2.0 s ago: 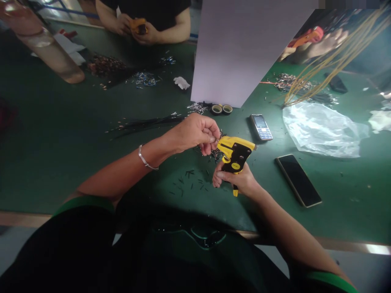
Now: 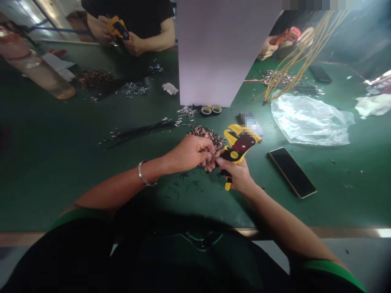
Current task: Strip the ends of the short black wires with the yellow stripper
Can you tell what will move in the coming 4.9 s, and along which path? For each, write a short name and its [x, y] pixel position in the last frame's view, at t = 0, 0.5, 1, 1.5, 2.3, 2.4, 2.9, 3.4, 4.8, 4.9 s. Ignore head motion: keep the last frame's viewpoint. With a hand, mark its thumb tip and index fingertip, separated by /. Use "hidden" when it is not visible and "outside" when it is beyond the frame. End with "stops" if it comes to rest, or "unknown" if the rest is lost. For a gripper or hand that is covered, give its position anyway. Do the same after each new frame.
yellow and black wire stripper: [238, 147] [239, 145] [242, 143] [229, 148] [228, 150] [228, 150] [227, 152] [226, 153] [213, 154] [208, 159]
left hand: [209, 155]/[213, 158] [213, 158]/[214, 161] [209, 151]/[209, 151] [209, 149]/[208, 149] [213, 157]/[213, 158] stops
right hand: [215, 159]/[216, 159] [217, 160]/[218, 160] [219, 158]/[220, 157] [209, 166]/[208, 162] [210, 166]/[213, 168] [210, 166]/[212, 168] [208, 167]/[213, 172] [209, 165]/[214, 173] [206, 172]/[207, 168] [204, 176]/[205, 172]

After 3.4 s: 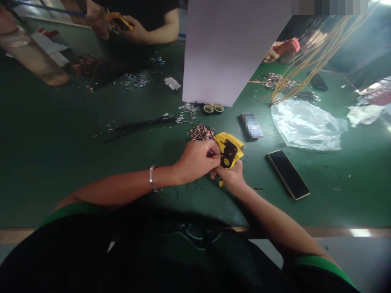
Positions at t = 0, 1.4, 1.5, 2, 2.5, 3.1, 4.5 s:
yellow and black wire stripper: [229, 152] [216, 153] [210, 158] [190, 175] [199, 171] [216, 156] [226, 149]
right hand: [211, 164]/[215, 172] [208, 171]/[208, 167] [205, 175]/[207, 170] [202, 188]/[199, 180] [206, 186]/[207, 181] [207, 176]/[206, 169] [214, 167]/[209, 161]

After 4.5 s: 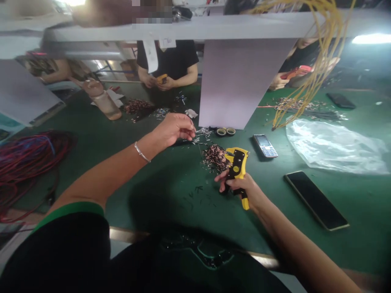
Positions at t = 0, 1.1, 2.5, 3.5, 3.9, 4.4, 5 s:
short black wire: [192, 125] [202, 177] [208, 158] [210, 159] [212, 161] [213, 164] [214, 169]
left hand: [194, 128]/[191, 128] [205, 174]/[202, 177] [206, 159]/[206, 162] [207, 159]/[208, 162] [210, 162]/[210, 165] [210, 164]/[210, 167] [212, 169]/[212, 173]

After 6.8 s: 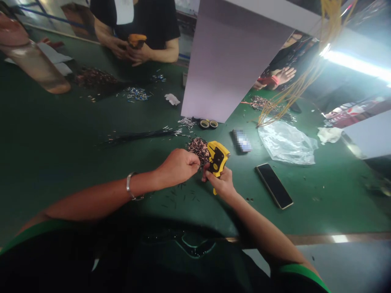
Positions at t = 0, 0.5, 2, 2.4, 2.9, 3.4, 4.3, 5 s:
yellow and black wire stripper: [218, 160] [214, 160] [216, 160] [214, 163] [212, 165] [207, 161] [216, 164] [215, 164]
short black wire: [200, 166] [200, 165] [193, 148] [195, 151] [194, 151] [193, 149] stops
left hand: [195, 166]/[198, 172] [194, 165]/[199, 171] [188, 147]/[193, 150] [190, 149]/[194, 152] [192, 149]/[194, 152] [191, 148]/[194, 151] [191, 145]/[193, 149] [192, 145]/[195, 150]
right hand: [204, 172]/[205, 169] [202, 172]/[204, 169] [212, 182]/[205, 171] [210, 185]/[204, 175] [206, 184]/[204, 178] [201, 180]/[203, 177] [208, 186]/[203, 177] [206, 183]/[202, 178]

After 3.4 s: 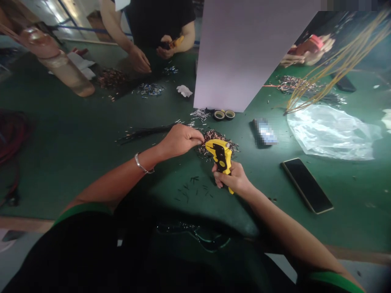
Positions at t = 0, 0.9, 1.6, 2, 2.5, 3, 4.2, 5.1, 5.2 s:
yellow and black wire stripper: [221, 155] [231, 158] [230, 159] [227, 158] [222, 154] [220, 154] [238, 153] [235, 153] [235, 153]
short black wire: [205, 142] [207, 140] [207, 141] [206, 140] [204, 137] [204, 138] [204, 135] [218, 158] [218, 158]
left hand: [202, 142]/[206, 144] [202, 138]/[205, 142] [204, 139]/[207, 143] [203, 137]/[206, 142] [201, 136]/[204, 139] [199, 135]/[204, 138] [200, 133]/[204, 139] [213, 153]/[208, 162] [213, 155]/[209, 162]
right hand: [214, 175]/[216, 172] [221, 182]/[216, 172] [218, 179]/[215, 173] [214, 176]/[215, 173] [212, 174]/[213, 170] [212, 172]/[213, 168] [222, 174]/[222, 164] [218, 172]/[218, 161] [219, 172]/[218, 162]

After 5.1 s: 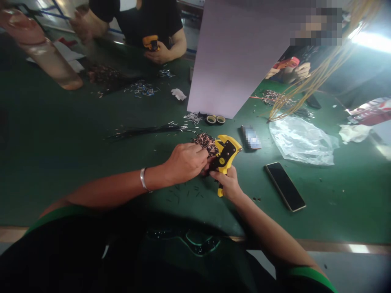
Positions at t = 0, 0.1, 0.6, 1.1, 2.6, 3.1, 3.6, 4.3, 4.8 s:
short black wire: [210, 159] [210, 159] [212, 161] [211, 157] [211, 156] [211, 156] [210, 153] [199, 142] [199, 144]
left hand: [205, 154]/[200, 163] [206, 156]/[201, 163] [209, 160]/[202, 169] [205, 155]/[202, 163] [205, 157]/[210, 165] [205, 156]/[210, 162] [204, 153]/[209, 153] [199, 141]/[196, 143] [200, 143]/[198, 144]
right hand: [210, 172]/[209, 163] [210, 172]/[210, 163] [210, 171]/[211, 169] [210, 173]/[210, 166] [208, 168]/[209, 168] [207, 165]/[210, 168] [207, 163]/[211, 165] [212, 170]/[212, 164] [214, 179]/[209, 170]

